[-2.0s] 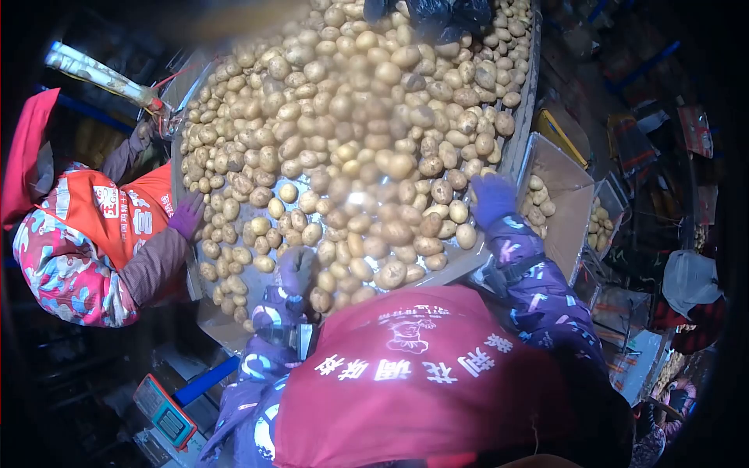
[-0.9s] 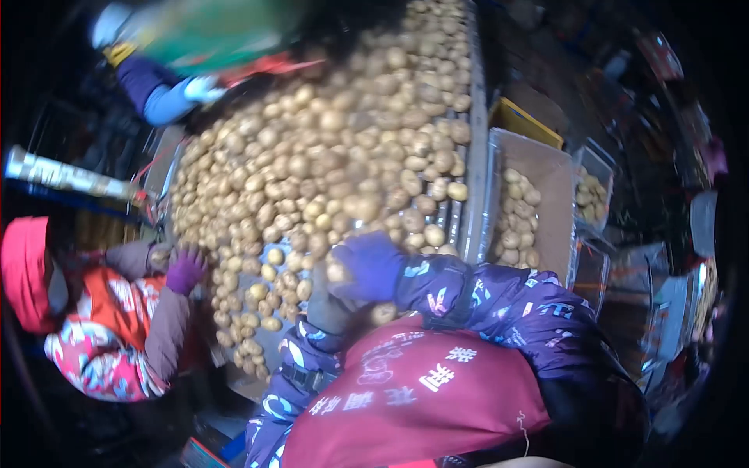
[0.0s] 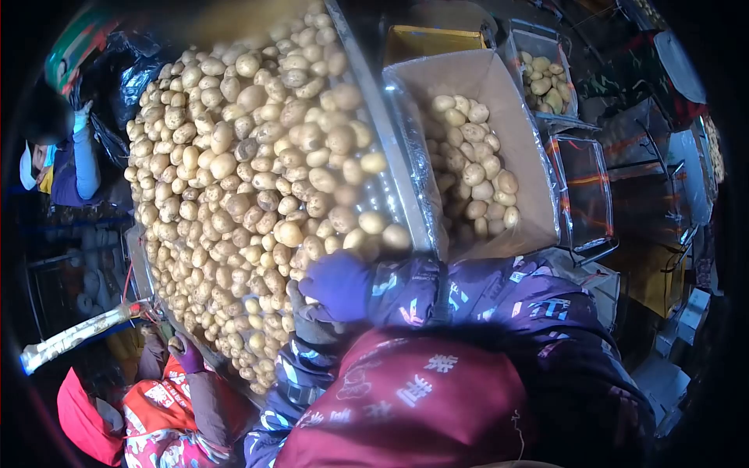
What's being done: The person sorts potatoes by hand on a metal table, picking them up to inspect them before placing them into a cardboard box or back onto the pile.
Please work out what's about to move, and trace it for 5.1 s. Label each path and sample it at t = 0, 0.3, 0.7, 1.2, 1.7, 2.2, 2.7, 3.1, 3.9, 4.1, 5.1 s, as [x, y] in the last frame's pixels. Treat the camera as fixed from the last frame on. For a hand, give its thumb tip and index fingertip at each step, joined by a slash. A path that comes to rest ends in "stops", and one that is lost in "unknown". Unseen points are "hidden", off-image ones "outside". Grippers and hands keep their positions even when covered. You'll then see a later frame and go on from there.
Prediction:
large oval tan potato: hidden hidden hidden hidden hidden hidden hidden hidden [555, 148] [598, 180] hidden
round tan potato: hidden hidden hidden hidden hidden hidden hidden hidden [563, 189] [601, 207] hidden
left hand: [334, 292]/[336, 272] [319, 296]/[333, 284] [287, 291]/[310, 282] [296, 284]/[310, 282] [286, 283]/[308, 283] [286, 280]/[307, 282] [282, 280]/[306, 278] [288, 281]/[308, 278] [296, 280]/[312, 276] [306, 285]/[313, 278] [287, 283]/[306, 278]
right hand: [308, 311]/[308, 287] [318, 312]/[318, 299] [447, 154]/[447, 152] [465, 186]/[468, 183] [457, 178]/[455, 186] [477, 122]/[471, 125] [462, 138]/[462, 130] [463, 134]/[460, 121] [573, 156]/[545, 136] [604, 174]/[601, 150] [500, 195]/[501, 189]

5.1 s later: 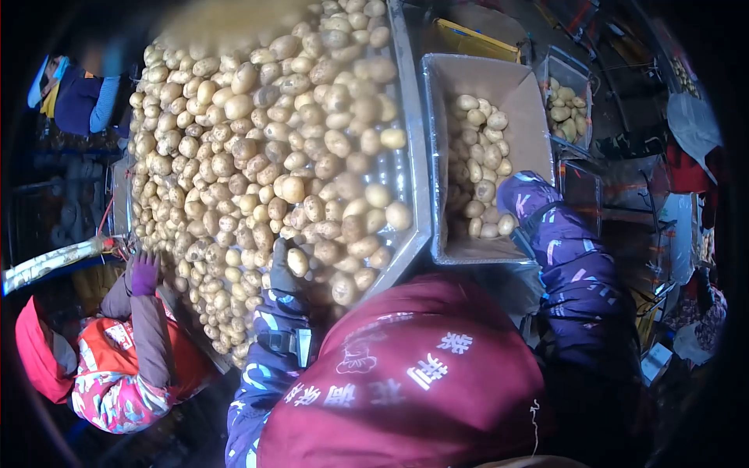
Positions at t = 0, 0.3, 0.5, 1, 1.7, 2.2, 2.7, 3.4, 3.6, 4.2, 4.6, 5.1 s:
small pale oval potato: [297, 262] [297, 261] [297, 261] [293, 259] [275, 326] [255, 319] hidden hidden hidden hidden hidden hidden
large brownish potato: hidden hidden hidden hidden hidden hidden [287, 254] [239, 283] [254, 281] [254, 276] [275, 260] [271, 238]
left hand: [279, 239]/[300, 238] [279, 239]/[298, 238] [279, 239]/[299, 239] [259, 251]/[283, 238] [285, 320]/[271, 306] [256, 310]/[245, 293] [261, 244]/[252, 227] [246, 294]/[237, 263] [245, 294]/[253, 268] [248, 282]/[259, 270] [286, 317]/[290, 306] [244, 283]/[226, 278]
right hand: [504, 200]/[505, 196] [490, 128]/[485, 115] [463, 162]/[459, 149] [486, 190]/[484, 185] [300, 234]/[277, 213] [296, 180]/[290, 167] [296, 257]/[277, 241] [234, 314]/[224, 271] [269, 296]/[244, 263] [262, 295]/[244, 252] [256, 259]/[267, 253] [258, 223]/[261, 222]

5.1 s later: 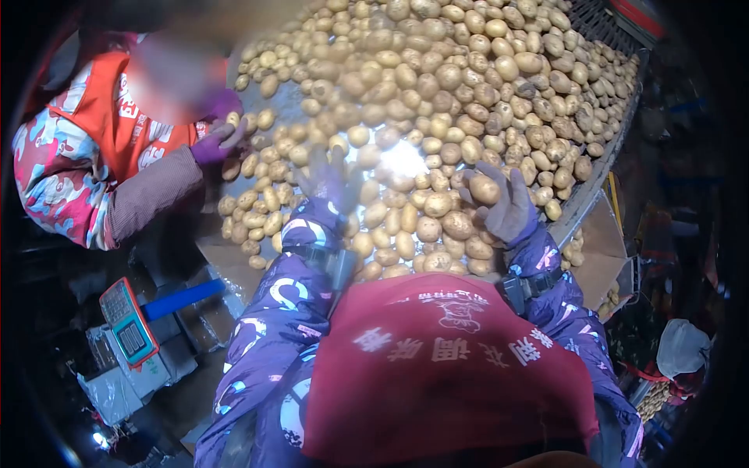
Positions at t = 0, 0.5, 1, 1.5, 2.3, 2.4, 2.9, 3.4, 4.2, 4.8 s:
large brownish potato: [483, 188] [557, 212] hidden hidden hidden hidden hidden hidden hidden hidden
round brownish potato: [458, 225] [458, 225] [457, 224] [465, 221] [490, 232] [494, 234] [487, 278] [521, 263] hidden hidden
oblong yellow potato: hidden hidden [431, 202] [393, 217] hidden hidden hidden hidden hidden hidden
round golden potato: hidden hidden hidden hidden hidden hidden [411, 219] [526, 232] hidden hidden
round golden potato: hidden hidden hidden hidden hidden hidden [400, 246] [505, 247] hidden hidden
left hand: [360, 172]/[338, 148] [365, 195]/[349, 166] [433, 214]/[437, 188] [399, 231]/[397, 202] [351, 260]/[342, 246] [377, 275]/[366, 249] [415, 236]/[410, 197] [434, 198]/[452, 197] [440, 220]/[444, 213] [443, 261]/[450, 256]
right hand: [502, 175]/[477, 165] [564, 208]/[536, 195] [470, 250]/[463, 215] [458, 218]/[450, 203] [456, 224]/[457, 182] [487, 205]/[487, 172] [477, 263]/[453, 237] [526, 240]/[503, 219] [493, 267]/[489, 262] [488, 237]/[480, 211]

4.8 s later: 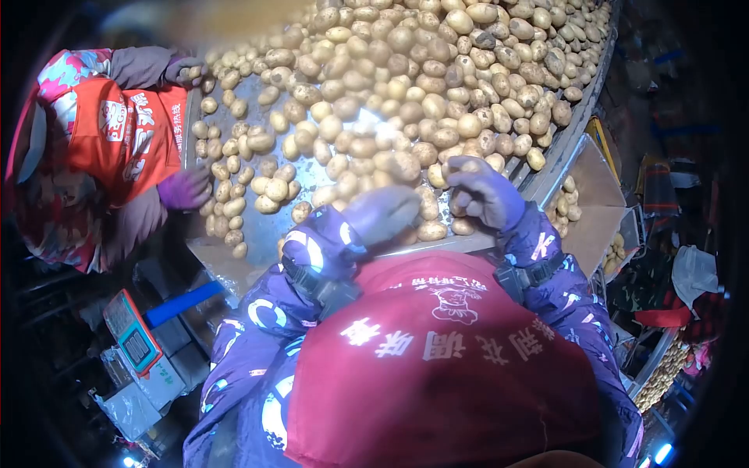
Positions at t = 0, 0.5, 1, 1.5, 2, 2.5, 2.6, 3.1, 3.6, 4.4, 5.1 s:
small blemished potato: [463, 199] [508, 189] [542, 216] [512, 213] [508, 207] [483, 196] [477, 189] hidden hidden hidden hidden
left hand: [414, 220]/[422, 216] [434, 227]/[446, 206] [459, 216]/[471, 194] [524, 226]/[516, 203] [509, 229]/[506, 202] [475, 217]/[488, 201] [480, 210]/[493, 184] [422, 150]/[423, 164] [423, 192]/[441, 167] [328, 186]/[318, 160] [277, 251]/[267, 234]
right hand: [460, 190]/[449, 165] [528, 184]/[506, 167] [567, 212]/[538, 192] [527, 231]/[525, 188] [514, 201]/[513, 187] [498, 186]/[493, 173] [508, 173]/[499, 164] [514, 172]/[508, 162] [459, 166]/[455, 135] [410, 165]/[398, 138] [370, 244]/[346, 223]

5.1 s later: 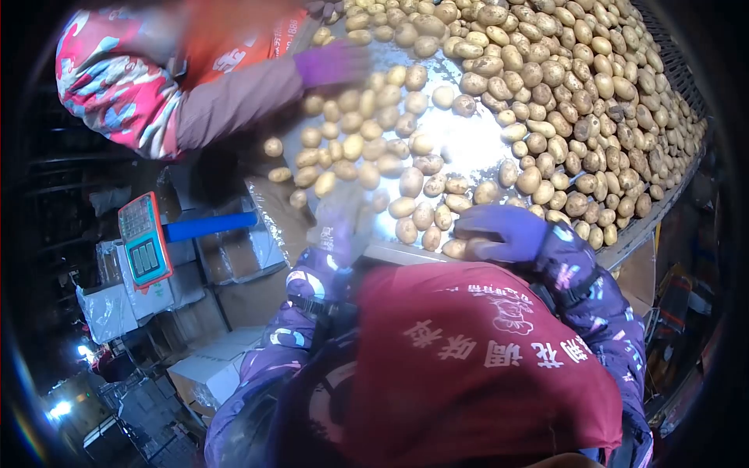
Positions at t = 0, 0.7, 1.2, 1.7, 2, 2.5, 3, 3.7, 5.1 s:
left hand: [372, 219]/[370, 198] [383, 148]/[378, 136] [444, 195]/[452, 174] [482, 236]/[490, 221] [413, 228]/[422, 209] [499, 176]/[502, 161] [529, 168]/[528, 151] [550, 221]/[568, 179] [459, 232]/[472, 210]
right hand: [480, 254]/[462, 223] [520, 256]/[517, 213] [561, 183]/[577, 153] [568, 255]/[588, 229] [568, 255]/[588, 227] [517, 271]/[517, 244] [552, 237]/[556, 208] [595, 220]/[596, 201] [617, 122]/[624, 105]

